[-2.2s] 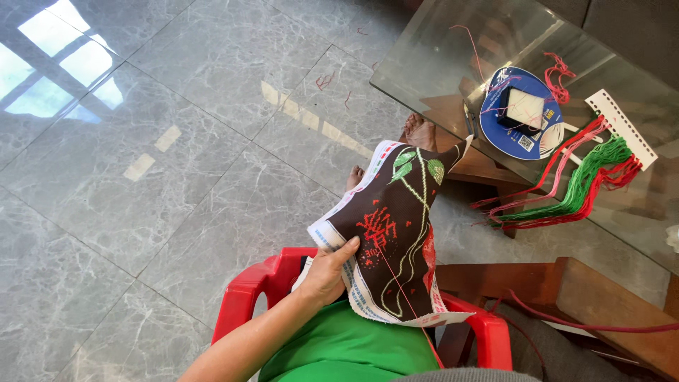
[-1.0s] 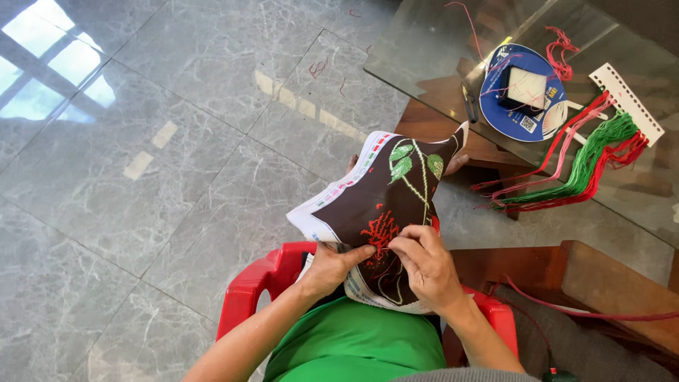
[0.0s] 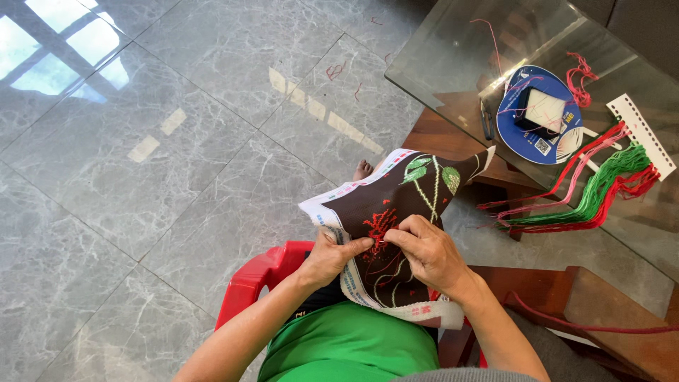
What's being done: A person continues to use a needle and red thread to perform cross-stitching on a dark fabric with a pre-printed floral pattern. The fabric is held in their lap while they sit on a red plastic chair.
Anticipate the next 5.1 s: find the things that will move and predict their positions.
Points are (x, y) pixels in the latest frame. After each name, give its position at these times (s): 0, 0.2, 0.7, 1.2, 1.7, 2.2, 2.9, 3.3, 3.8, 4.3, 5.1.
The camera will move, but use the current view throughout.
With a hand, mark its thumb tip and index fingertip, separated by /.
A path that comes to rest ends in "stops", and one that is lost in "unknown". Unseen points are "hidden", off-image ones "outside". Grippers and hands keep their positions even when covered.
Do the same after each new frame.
right hand: (396, 238)/(382, 237) (395, 238)/(381, 238) (397, 238)/(381, 239) (397, 239)/(380, 238) (394, 240)/(380, 240) (393, 245)/(385, 242) (391, 238)/(383, 239) (394, 239)/(382, 243) (394, 244)/(382, 247) (396, 247)/(387, 250) (395, 250)/(391, 248)

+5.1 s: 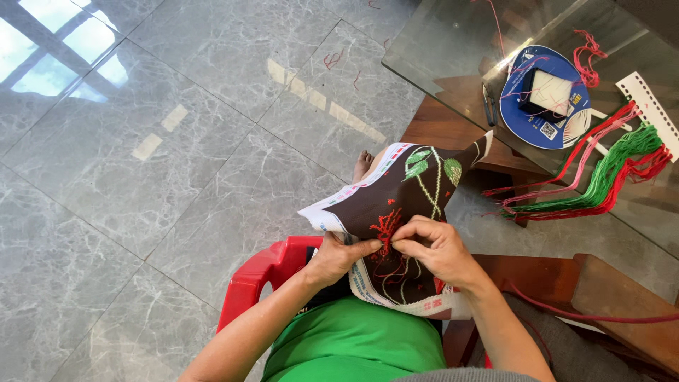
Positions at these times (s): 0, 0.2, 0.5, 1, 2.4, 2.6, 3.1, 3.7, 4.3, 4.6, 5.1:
dark floral cross-stitch fabric: (390, 216) (391, 216) (392, 216) (396, 218) (408, 224) (406, 222) (396, 215) stops
left hand: (384, 240)/(381, 215) (386, 240)/(383, 213) (391, 240)/(383, 212) (381, 230)/(380, 209) (385, 219)/(383, 208) (383, 227)/(379, 203) (379, 238)/(378, 214) (379, 238)/(376, 209) (381, 239)/(379, 216) (382, 241)/(381, 222) (384, 234)/(387, 222)
right hand: (395, 243)/(391, 241) (398, 240)/(394, 241) (407, 240)/(402, 230) (400, 240)/(386, 231) unknown

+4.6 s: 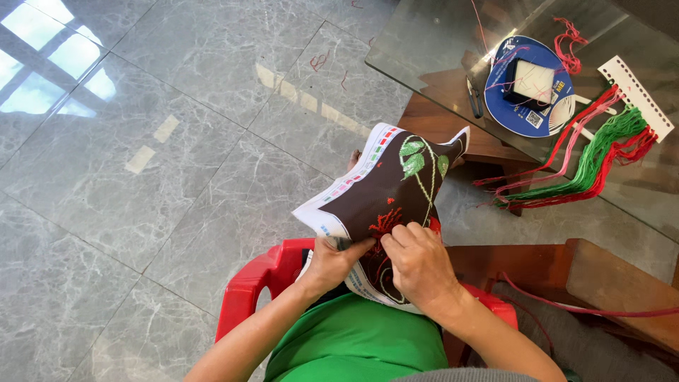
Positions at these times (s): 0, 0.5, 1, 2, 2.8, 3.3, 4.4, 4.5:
needle with red thread: (381, 242) (380, 236) (379, 240) (381, 249) (380, 233) (373, 228) (369, 234) (369, 234)
left hand: (375, 239)/(373, 221) (376, 233)/(379, 221) (376, 240)/(377, 215) (375, 247)/(380, 225) (368, 233)/(363, 192) (359, 235)/(347, 224) (357, 229)/(358, 222) (358, 230)/(358, 222)
right hand: (390, 247)/(386, 244) (390, 238)/(384, 240) (389, 238)/(380, 242) (386, 247)/(385, 254) (406, 268)/(383, 266) (444, 226)/(455, 211) (378, 250)/(361, 236) (373, 251)/(361, 239)

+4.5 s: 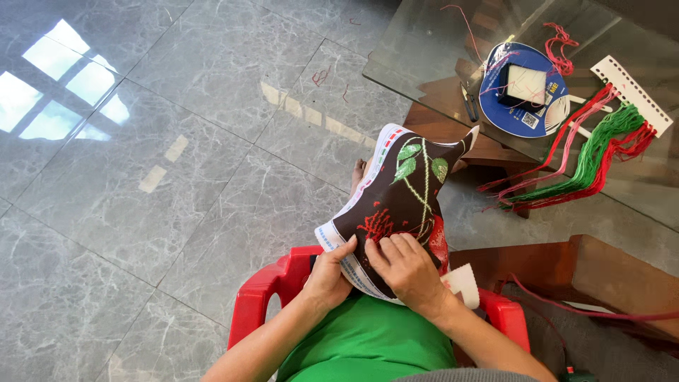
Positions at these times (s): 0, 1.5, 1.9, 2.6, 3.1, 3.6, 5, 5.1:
needle with red thread: (372, 237) (407, 317) (381, 245) (379, 245) (378, 245) (376, 245) (373, 242) (370, 236)
left hand: (362, 234)/(363, 227) (374, 236)/(365, 223) (375, 240)/(365, 222) (376, 243)/(367, 222) (377, 244)/(368, 224) (377, 243)/(367, 222) (373, 241)/(369, 218) (366, 231)/(362, 216)
right hand: (377, 254)/(365, 243) (463, 365)/(454, 357) (392, 244)/(383, 245) (394, 243)/(381, 245) (392, 243)/(378, 245) (390, 241)/(381, 247) (384, 238)/(377, 240) (404, 247)/(385, 247)

